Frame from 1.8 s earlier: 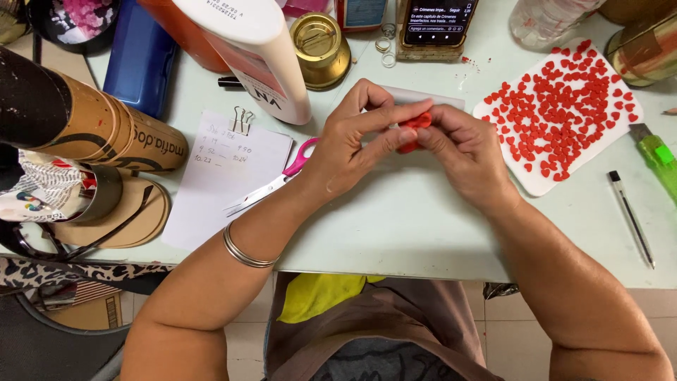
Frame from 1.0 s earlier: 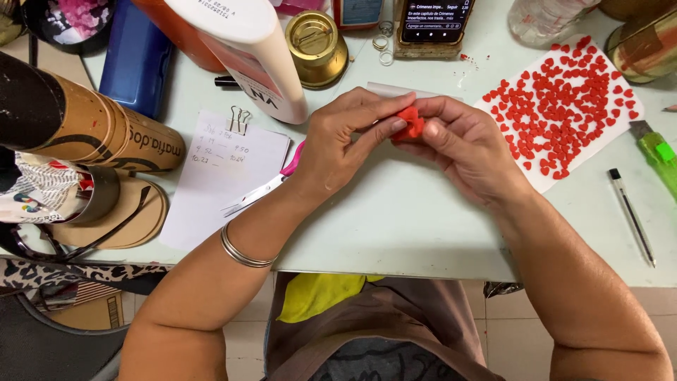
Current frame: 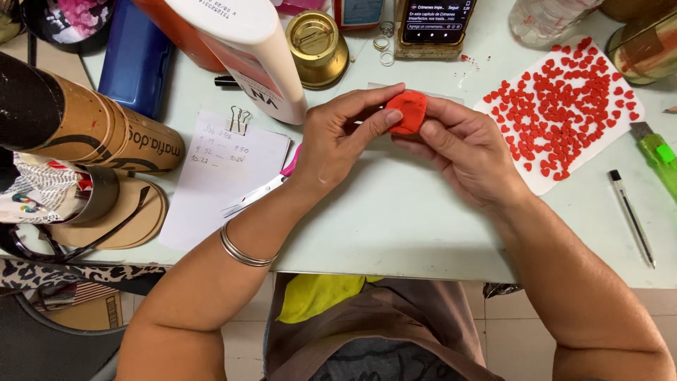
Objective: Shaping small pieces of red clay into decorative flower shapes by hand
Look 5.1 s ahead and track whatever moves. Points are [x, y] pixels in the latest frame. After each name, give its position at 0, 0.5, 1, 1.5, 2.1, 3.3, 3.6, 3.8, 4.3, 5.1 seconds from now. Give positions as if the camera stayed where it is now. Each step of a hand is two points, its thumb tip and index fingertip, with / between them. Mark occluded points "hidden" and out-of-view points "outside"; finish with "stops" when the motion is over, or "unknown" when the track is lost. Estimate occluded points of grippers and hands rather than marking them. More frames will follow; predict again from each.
lump of red clay: [407, 111] [415, 129] [436, 111] [426, 112] [423, 103] [411, 117] [412, 121] [411, 124] [417, 121] [405, 111]
left hand: [396, 113]/[400, 85] [405, 126]/[412, 102] [411, 130]/[412, 103] [411, 136]/[404, 94] [399, 114]/[414, 99] [400, 123]/[397, 109] [403, 128]/[396, 116] [404, 132]/[396, 124] [406, 130]/[406, 123] [404, 118]/[400, 94]
right hand: [427, 123]/[406, 99] [435, 126]/[416, 112] [441, 111]/[427, 91] [432, 111]/[419, 89] [437, 105]/[419, 84] [437, 114]/[414, 102] [428, 123]/[405, 107] [416, 128]/[403, 115] [426, 114]/[415, 117] [430, 111]/[411, 110]

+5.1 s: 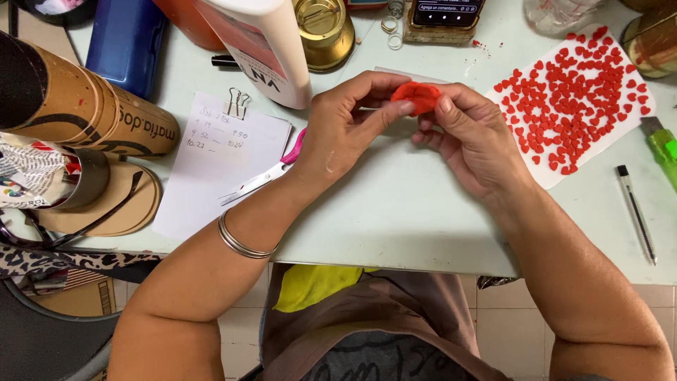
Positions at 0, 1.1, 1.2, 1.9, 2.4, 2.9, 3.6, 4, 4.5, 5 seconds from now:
lump of red clay: [416, 98] [423, 102] [422, 99] [423, 113] [413, 106] [413, 118] [409, 107] [415, 119] [425, 117] [430, 111]
left hand: [415, 105]/[412, 79] [421, 122]/[416, 83] [414, 105]/[414, 81] [414, 113]/[423, 101] [398, 100]/[407, 87] [408, 120]/[420, 92] [401, 103]/[413, 88] [409, 112]/[424, 93] [418, 128]/[440, 90] [419, 132]/[430, 85]
right hand: [441, 99]/[421, 98] [430, 94]/[420, 89] [433, 99]/[419, 90] [426, 114]/[427, 101] [428, 118]/[414, 94] [416, 127]/[403, 113] [419, 124]/[399, 101] [445, 100]/[411, 108] [445, 101]/[414, 107] [435, 107]/[417, 98]

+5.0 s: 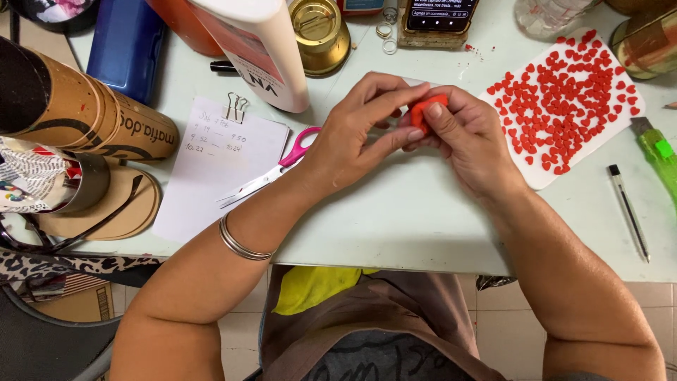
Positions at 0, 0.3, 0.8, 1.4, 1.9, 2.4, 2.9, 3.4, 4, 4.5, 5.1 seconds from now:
lump of red clay: [425, 112] [430, 116] [420, 111] [417, 118] [409, 115] [417, 121] [419, 107] [407, 120] [417, 118] [422, 114] [408, 120]
left hand: [415, 132]/[425, 86] [416, 132]/[424, 90] [405, 115]/[419, 92] [417, 126]/[422, 100] [402, 98]/[412, 84] [410, 122]/[414, 102] [407, 106]/[410, 81] [401, 103]/[407, 97] [404, 116]/[413, 107] [401, 110]/[417, 104] [345, 120]/[356, 115]
right hand: [431, 108]/[413, 100] [430, 111]/[420, 117] [453, 102]/[411, 99] [424, 112]/[407, 104] [429, 119]/[399, 106] [420, 118]/[406, 112] [424, 107]/[415, 95] [420, 113]/[405, 106] [426, 110]/[423, 104] [429, 99]/[422, 99] [408, 81]/[404, 59]

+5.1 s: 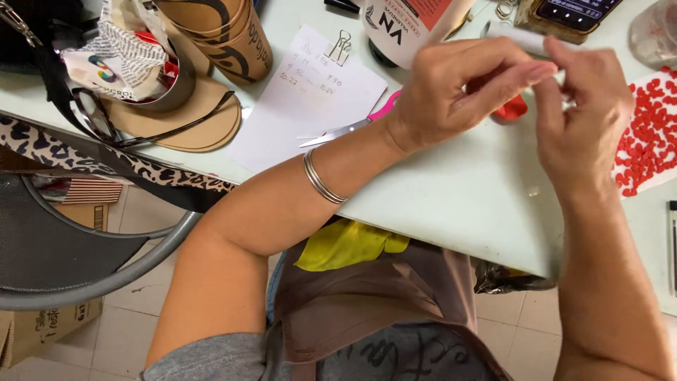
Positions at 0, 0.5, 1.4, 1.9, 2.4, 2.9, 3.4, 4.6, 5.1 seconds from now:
white lotion bottle with orange label: [407, 23] outside outside [609, 170] [588, 177] [674, 160] [668, 165] hidden outside
black bottle cap: hidden hidden [548, 131] [531, 110] [514, 89] [543, 115] [536, 128] hidden hidden
left hand: [538, 76]/[537, 76] [494, 62]/[513, 63] [545, 134]/[564, 116] [516, 63]/[520, 80] [526, 71]/[527, 81] [542, 118]/[557, 98] [537, 135]/[559, 114] unknown
right hand: [542, 64]/[547, 40] outside outside/[671, 122] [574, 166]/[648, 147] [549, 172]/[644, 175] outside [651, 163]/outside [453, 241]/[499, 171] [415, 285]/[447, 204]

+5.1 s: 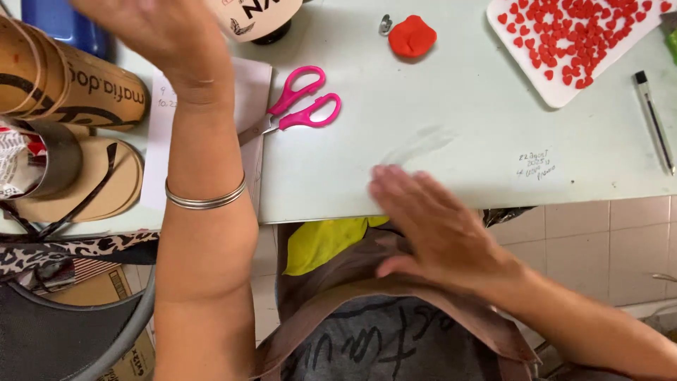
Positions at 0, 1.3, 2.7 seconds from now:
lump of red clay: [411, 37] [411, 37] [458, 51]
left hand: [296, 26]/[256, 11] [414, 31]/outside [438, 50]/[424, 6]
right hand: [380, 266]/[380, 175] [398, 199]/[417, 104] outside/[453, 57]

